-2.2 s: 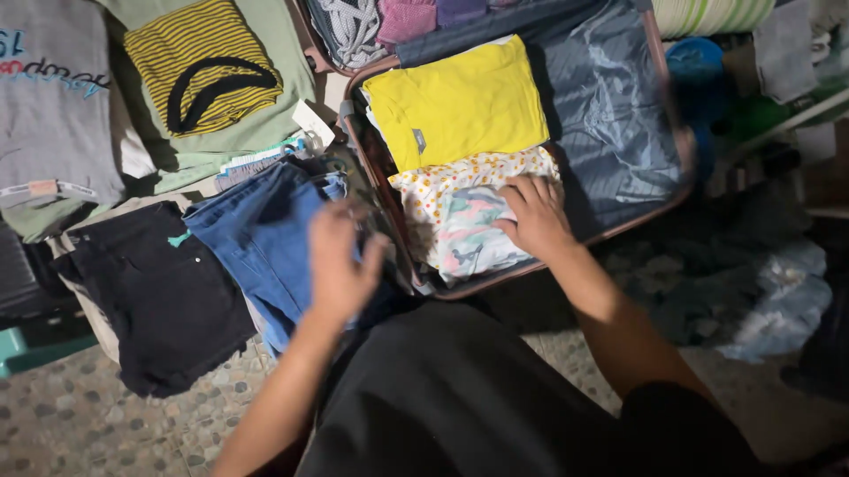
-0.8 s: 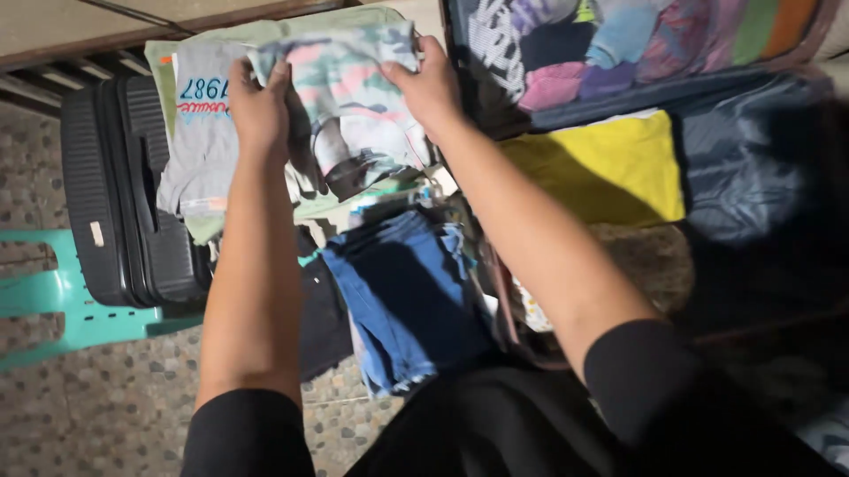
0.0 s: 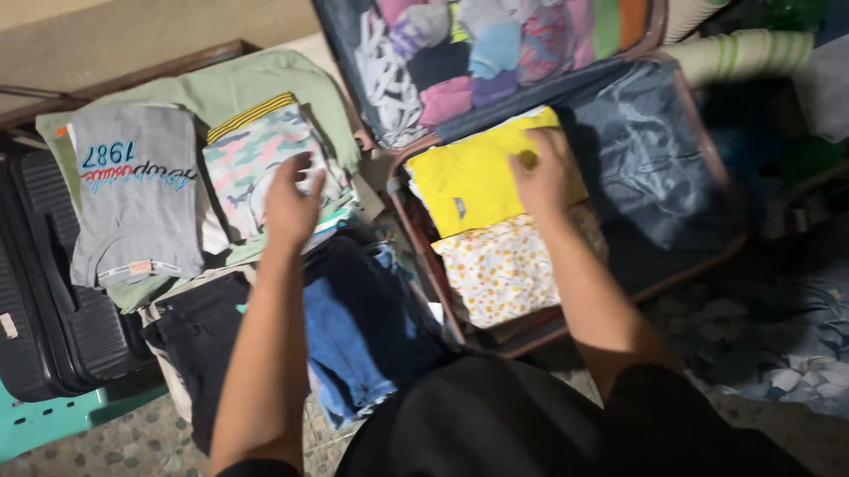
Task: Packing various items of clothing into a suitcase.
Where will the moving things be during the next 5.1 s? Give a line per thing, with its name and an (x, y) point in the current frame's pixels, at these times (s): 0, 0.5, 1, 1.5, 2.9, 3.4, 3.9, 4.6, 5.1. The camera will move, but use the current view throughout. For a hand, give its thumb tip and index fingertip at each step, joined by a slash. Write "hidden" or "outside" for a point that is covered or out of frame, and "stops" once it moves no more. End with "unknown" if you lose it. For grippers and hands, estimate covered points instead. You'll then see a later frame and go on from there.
yellow shirt: (480, 172) (548, 137) (550, 155) (552, 172) (527, 163) (510, 195) (556, 198) (373, 404) (301, 294)
white NEW YORK shirt: hidden hidden hidden hidden (527, 176) (513, 196) (532, 162) (506, 173) (506, 171)
left hand: (327, 177)/(311, 164) (525, 170)/(521, 160) (532, 181)/(526, 161) (513, 176)/(505, 154) (506, 202)/(517, 185) (495, 238)/(502, 224) (530, 192)/(545, 177) (380, 343)/(325, 325) (258, 315)/(191, 311)
right hand: (504, 162)/(518, 140) (543, 158)/(562, 146) (552, 153)/(559, 142) (557, 155)/(571, 158) (551, 219)/(557, 203) (581, 223)/(568, 203) (555, 184)/(556, 175) (554, 149)/(570, 138) (352, 302)/(332, 231)

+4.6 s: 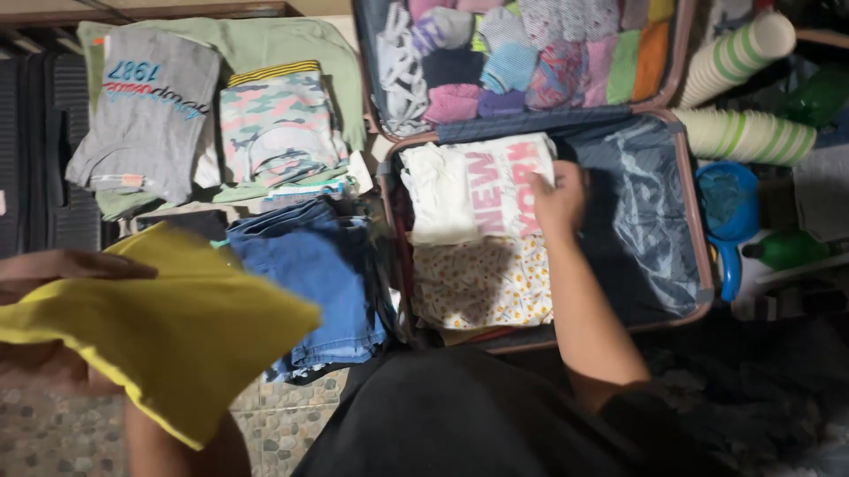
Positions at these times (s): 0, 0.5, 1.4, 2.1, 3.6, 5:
yellow shirt: (172, 325) (254, 225) (291, 111) (337, 104) stops
white NEW YORK shirt: (480, 189) (473, 185) (473, 185) (483, 182) (213, 87) (279, 110)
white shirt with gray print: (519, 171) (519, 171) (519, 171) (519, 171) (519, 171) (477, 171)
left hand: (235, 286)/(187, 253) (125, 223)/(57, 198) (266, 145)/(241, 106) (228, 190)/(228, 179) (136, 14)/outside (365, 222)/(367, 199)
right hand: (527, 178)/(545, 172) (264, 256)/(272, 187) (309, 137)/(322, 93) (533, 190)/(561, 174) (221, 58)/(228, 42) (536, 191)/(557, 191)

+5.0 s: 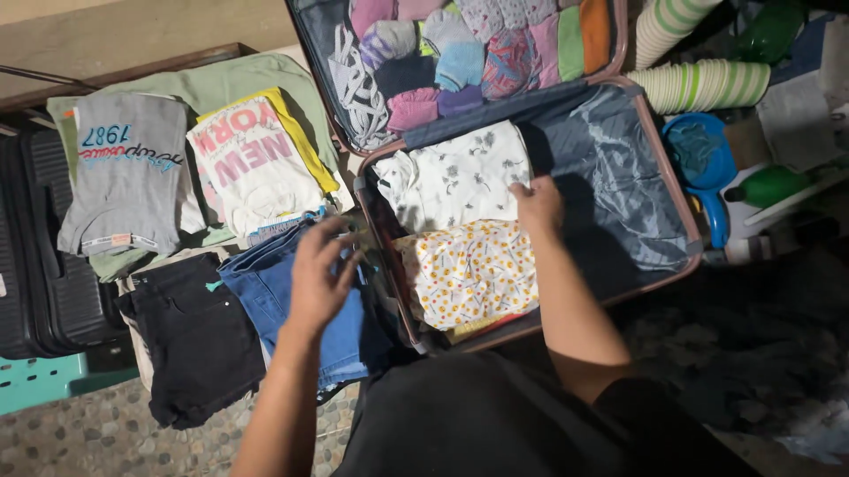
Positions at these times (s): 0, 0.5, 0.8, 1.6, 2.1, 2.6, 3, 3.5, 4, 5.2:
white shirt with gray print: (454, 179) (428, 187) (400, 238) (137, 148) (227, 140) (251, 136) stops
plain white shirt: hidden (462, 172) (462, 172) (462, 172) (462, 172) (462, 172) (462, 172) (458, 165) (439, 183) (180, 116)
left hand: (356, 254)/(353, 233) (388, 258)/(374, 225) (384, 243)/(389, 225) (41, 108)/(10, 69) (237, 200)/(196, 170) (214, 175)/(204, 171) (254, 189)/(239, 182) (365, 225)/(359, 214) (427, 210)/(431, 167) outside
right hand: (513, 186)/(532, 182) (471, 210)/(471, 206) (413, 269)/(414, 240) (201, 148)/(189, 119) (269, 168)/(288, 138) (468, 151)/(471, 142) (516, 165)/(532, 151) (530, 165)/(538, 165) (455, 228)/(451, 226) (199, 100)/(185, 64)

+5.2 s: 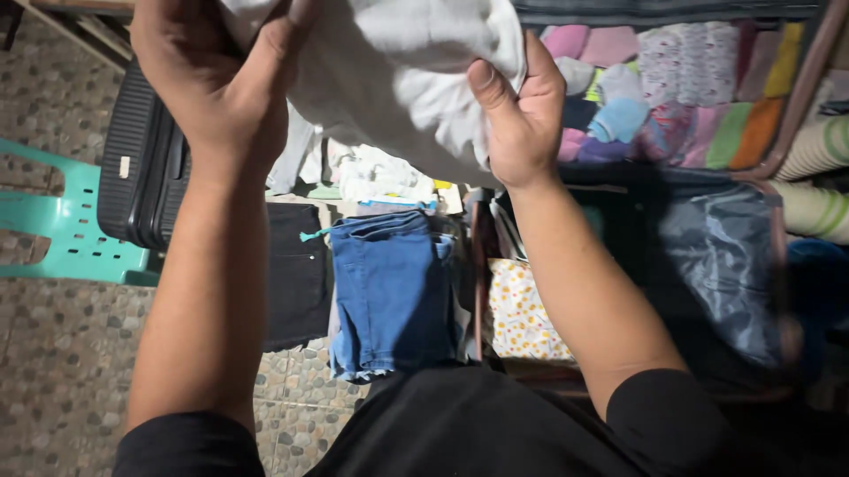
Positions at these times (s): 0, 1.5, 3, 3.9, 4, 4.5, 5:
plain white shirt: (398, 73) (380, 118) stops
dark green Nike shorts: (597, 225) (563, 207) (484, 378) (450, 339) (394, 327) (274, 329) (333, 322)
light pink shorts: (653, 180) (653, 180) (653, 180) (575, 264) (578, 262) (598, 235) (509, 229)
left hand: (294, 15)/outside (325, 167)/(326, 158) (489, 398)/(501, 370) (391, 360)/(399, 335) (334, 358)/(344, 321) (212, 373)/(214, 332) (289, 343)/(293, 319)
right hand: (475, 71)/(473, 36) (618, 225)/(648, 215) (556, 414)/(523, 392) (605, 273)/(599, 271) (621, 254)/(615, 244) (664, 218)/(662, 201) (342, 299)/(332, 290)

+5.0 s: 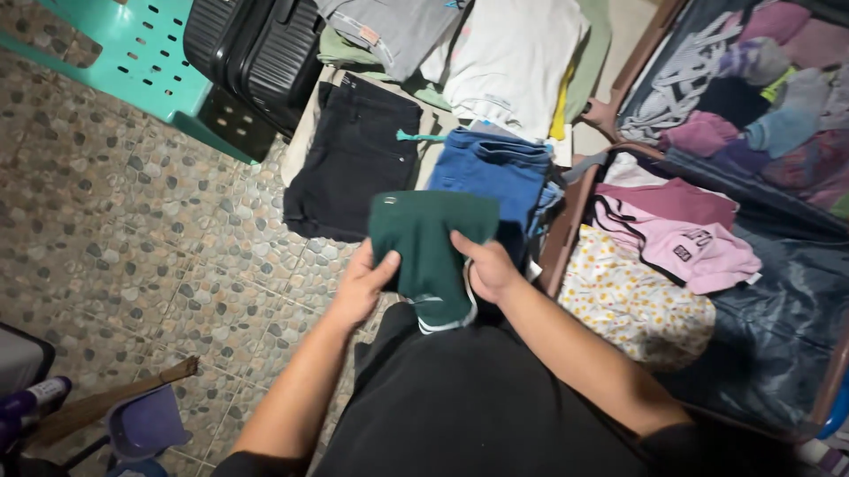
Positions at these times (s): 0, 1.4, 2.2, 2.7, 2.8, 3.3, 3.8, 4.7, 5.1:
dark green Nike shorts: (431, 252) (397, 181) stops
light pink shorts: (679, 242) (709, 274) (801, 293) outside outside (791, 297) (699, 215) (652, 240) (499, 267)
left hand: (395, 256)/(400, 232) (435, 199)/(434, 180) (689, 295)/(702, 277) outside outside outside (714, 117)/(783, 81) (651, 255)/(651, 176) (480, 303)/(489, 281)
right hand: (455, 234)/(437, 219) (729, 298)/(760, 303) outside outside outside (809, 211)/outside (795, 225)/(799, 209) (703, 253)/(688, 205) (503, 302)/(501, 261)

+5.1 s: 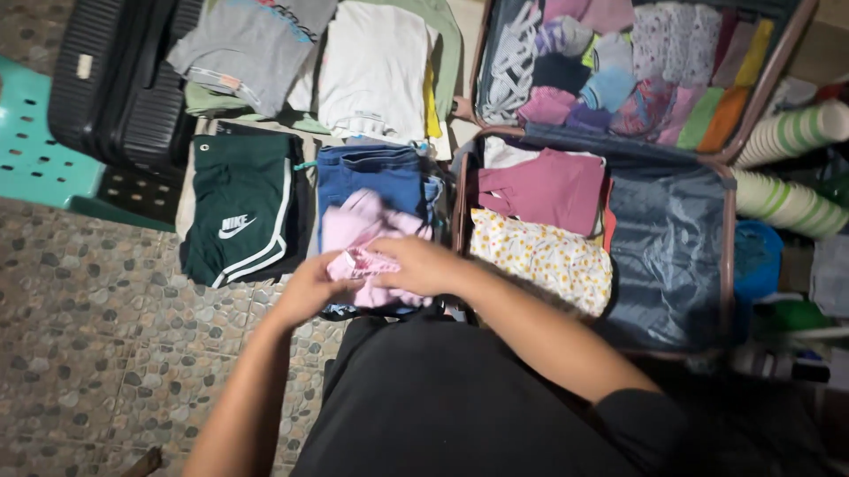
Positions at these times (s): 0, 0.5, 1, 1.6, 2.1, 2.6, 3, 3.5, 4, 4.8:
light pink shorts: (374, 249) (349, 256) (325, 261) (251, 214) stops
mauve garment: (544, 189) (544, 189) (544, 189) (544, 189) (544, 189) (546, 199) (549, 201) (575, 199) (595, 259) (351, 188)
left hand: (359, 285)/(366, 264) (343, 269)/(297, 240) (301, 258)/(287, 241) (282, 230)/(249, 194) (277, 250)/(246, 226) (334, 294)/(317, 271) (442, 290)/(444, 267) (499, 294)/(502, 272) (548, 251)/(539, 200) (337, 210)/(328, 177)
right hand: (379, 277)/(369, 242) (366, 271)/(375, 215) (322, 270)/(322, 225) (494, 199)/(504, 188) (556, 212)/(580, 150) (557, 218)/(567, 183) (565, 212)/(586, 181) (583, 208)/(593, 185) (613, 274)/(604, 220) (392, 200)/(407, 159)

